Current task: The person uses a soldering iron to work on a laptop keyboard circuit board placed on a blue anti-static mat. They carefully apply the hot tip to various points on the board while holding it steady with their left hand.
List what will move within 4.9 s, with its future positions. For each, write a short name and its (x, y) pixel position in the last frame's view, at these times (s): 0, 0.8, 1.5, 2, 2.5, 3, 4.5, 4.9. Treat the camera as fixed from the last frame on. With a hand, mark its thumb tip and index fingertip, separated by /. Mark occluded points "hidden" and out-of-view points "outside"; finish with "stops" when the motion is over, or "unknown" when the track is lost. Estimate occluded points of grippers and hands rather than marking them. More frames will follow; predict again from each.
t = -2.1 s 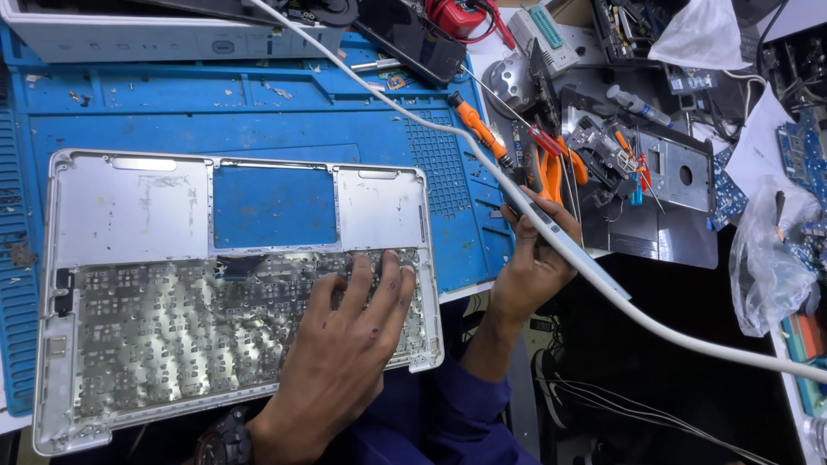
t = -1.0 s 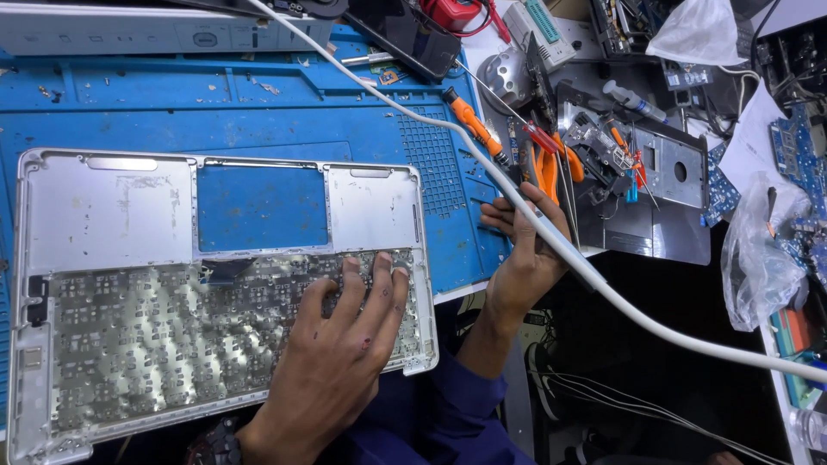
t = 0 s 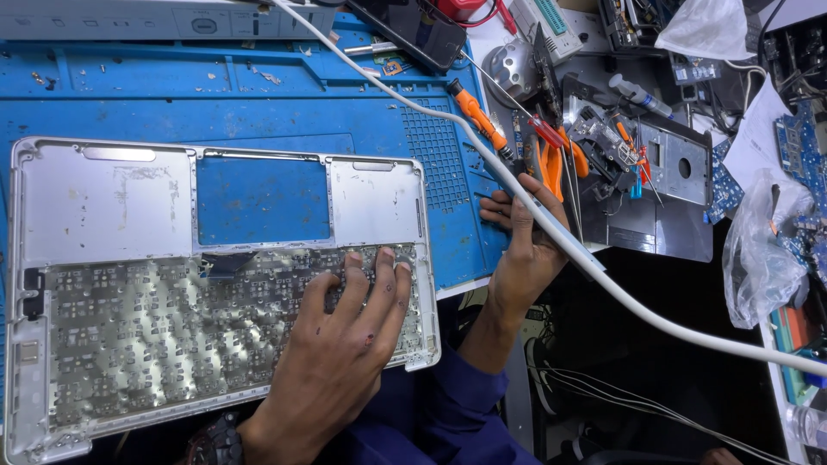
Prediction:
grey pen-shaped electric screwdriver: (550, 226) (566, 245) (510, 346) (506, 347) (525, 331) (517, 280) (543, 313) (541, 312)
left hand: (379, 322)/(405, 264) (376, 331)/(405, 266) (367, 348)/(357, 320) (368, 348)/(361, 336) (362, 348)/(358, 339) (366, 346)/(361, 337) (381, 335)/(376, 334) (381, 337)/(374, 337)
right hand: (521, 195)/(523, 178) (550, 218)/(544, 194) (505, 355)/(485, 329) (498, 357)/(477, 331) (516, 346)/(509, 313) (507, 305)/(527, 237) (494, 335)/(555, 273) (492, 334)/(552, 272)

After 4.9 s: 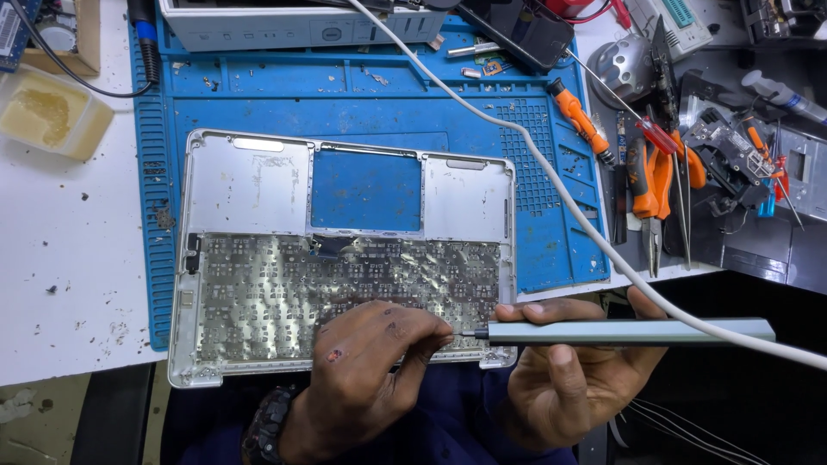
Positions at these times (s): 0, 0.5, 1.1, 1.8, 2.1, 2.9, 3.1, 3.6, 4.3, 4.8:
grey pen-shaped electric screwdriver: (623, 333) (613, 329) (613, 330) (685, 353) (677, 353) (670, 344) (663, 334) (637, 319) (624, 317) (597, 330)
left hand: (451, 334)/(444, 333) (451, 332)/(445, 333) (449, 333)/(445, 330) (468, 349)/(476, 325) (464, 339)/(469, 305) (470, 317)/(473, 285) (467, 311)/(471, 286) (465, 306)/(458, 312) (462, 310)/(456, 311) (460, 310)/(456, 302)
right hand: (564, 349)/(640, 293) (557, 343)/(632, 288) (556, 345)/(637, 290) (596, 343)/(738, 324) (587, 343)/(721, 320) (577, 331)/(717, 319) (564, 320)/(706, 304) (544, 311)/(681, 290) (535, 303)/(665, 282) (513, 310)/(553, 295)

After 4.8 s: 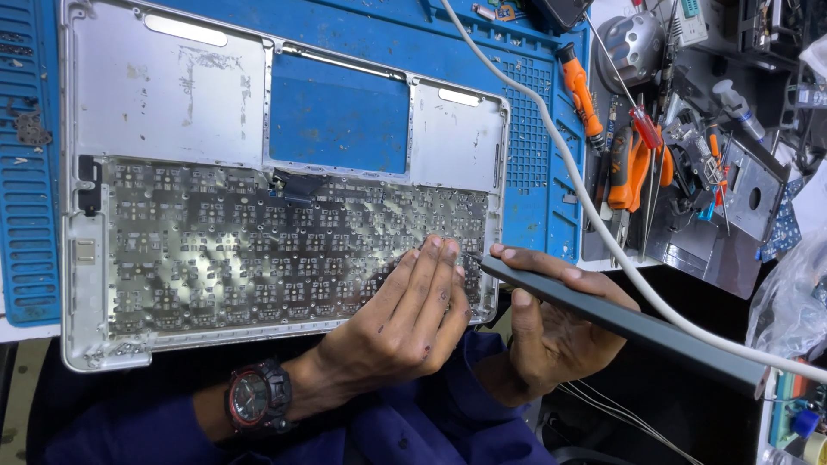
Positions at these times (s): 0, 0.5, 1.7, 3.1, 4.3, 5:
grey pen-shaped electric screwdriver: (619, 322) (619, 303) (632, 279) (631, 297) (631, 278) (622, 275)
left hand: (461, 285)/(454, 274) (459, 286)/(456, 271) (458, 281)/(456, 270) (462, 276)/(460, 266) (463, 269)/(462, 259) (464, 270)/(465, 250)
right hand: (521, 291)/(575, 279) (517, 285)/(567, 269) (529, 277)/(569, 249) (544, 284)/(586, 270) (563, 273)/(584, 246) (543, 268)/(586, 247)

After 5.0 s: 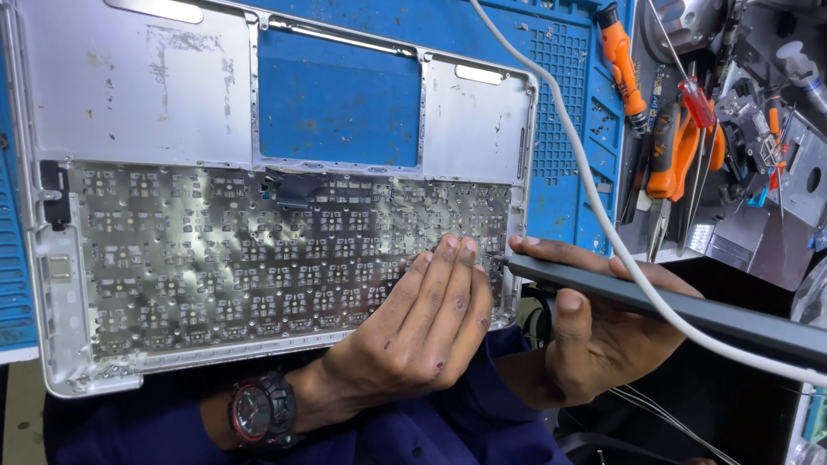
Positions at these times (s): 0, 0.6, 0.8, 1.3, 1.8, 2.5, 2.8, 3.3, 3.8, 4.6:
grey pen-shaped electric screwdriver: (669, 307) (674, 305) (677, 307) (672, 311) (671, 313) (675, 292) (668, 287) (670, 285) (674, 289) (678, 287)
left hand: (477, 292)/(478, 265) (474, 297)/(479, 255) (472, 299)/(480, 256) (476, 293)/(483, 255) stops
right hand: (571, 292)/(625, 269) (579, 297)/(620, 265) (587, 299)/(628, 265) (586, 296)/(607, 265) (584, 299)/(600, 265) (560, 280)/(616, 238) (549, 273)/(598, 249) (548, 271)/(654, 279) (544, 273)/(643, 271) (546, 274)/(639, 265)

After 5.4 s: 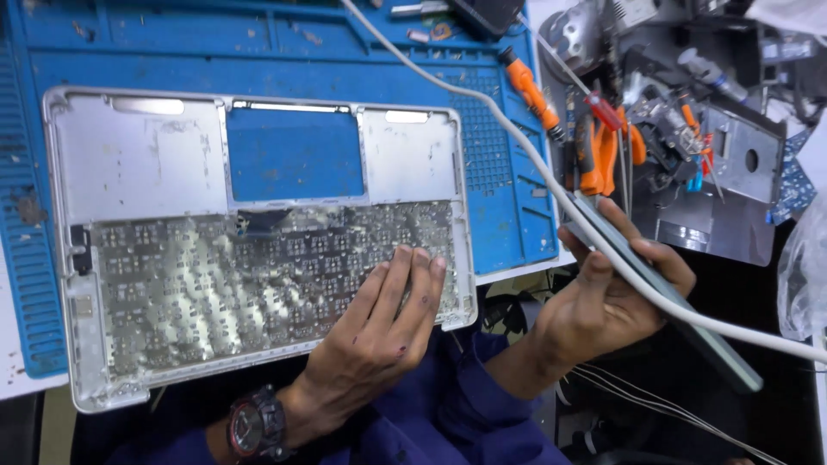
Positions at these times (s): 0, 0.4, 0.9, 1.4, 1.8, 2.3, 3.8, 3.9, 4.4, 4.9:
grey pen-shaped electric screwdriver: (656, 287) (614, 213) (616, 218) (607, 209) (606, 209) (596, 204) (543, 316) (541, 315) (537, 315) (544, 317)
left hand: (430, 305)/(442, 261) (429, 306)/(437, 271) (426, 291)/(434, 274) (428, 292)/(436, 274) (428, 293)/(436, 274) (428, 291)/(435, 273) (392, 352)/(386, 332) (390, 349)/(386, 330) (389, 341)/(384, 330) (391, 340)/(389, 331)
right hand: (602, 250)/(642, 247) (583, 188)/(605, 175) (588, 189)/(604, 175) (582, 188)/(601, 175) (581, 187)/(597, 174) (571, 185)/(588, 171) (544, 323)/(540, 302) (542, 323)/(538, 302) (537, 323)/(533, 300) (541, 330)/(545, 297)

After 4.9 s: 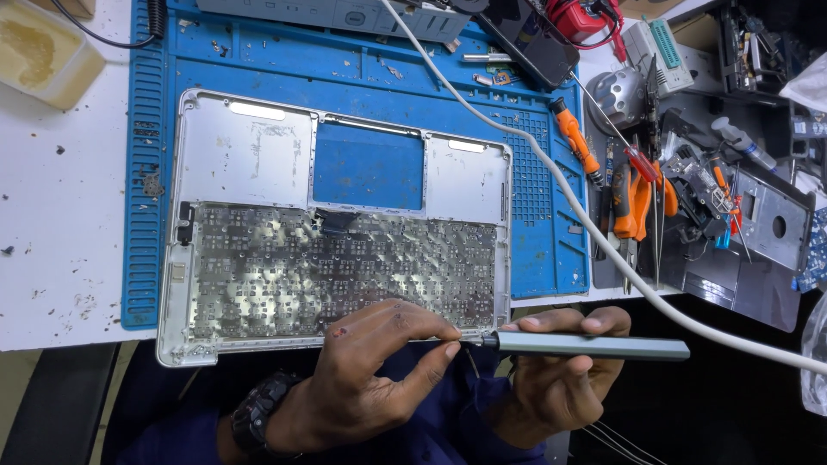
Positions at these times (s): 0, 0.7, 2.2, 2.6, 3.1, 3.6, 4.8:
grey pen-shaped electric screwdriver: (587, 345) (604, 314) (619, 357) (617, 361) (655, 356) (613, 358) (564, 251)
left hand: (455, 346)/(453, 337) (470, 353)/(459, 346) (470, 346)/(465, 345) (468, 345)/(466, 348) (427, 337)/(440, 288) (407, 310)/(423, 258) (407, 311)/(424, 254)
right hand: (584, 356)/(587, 327) (590, 334)/(620, 269) (581, 372)/(654, 327) (578, 370)/(636, 330) (611, 361)/(687, 327) (520, 336)/(614, 321) (482, 251)/(552, 215)

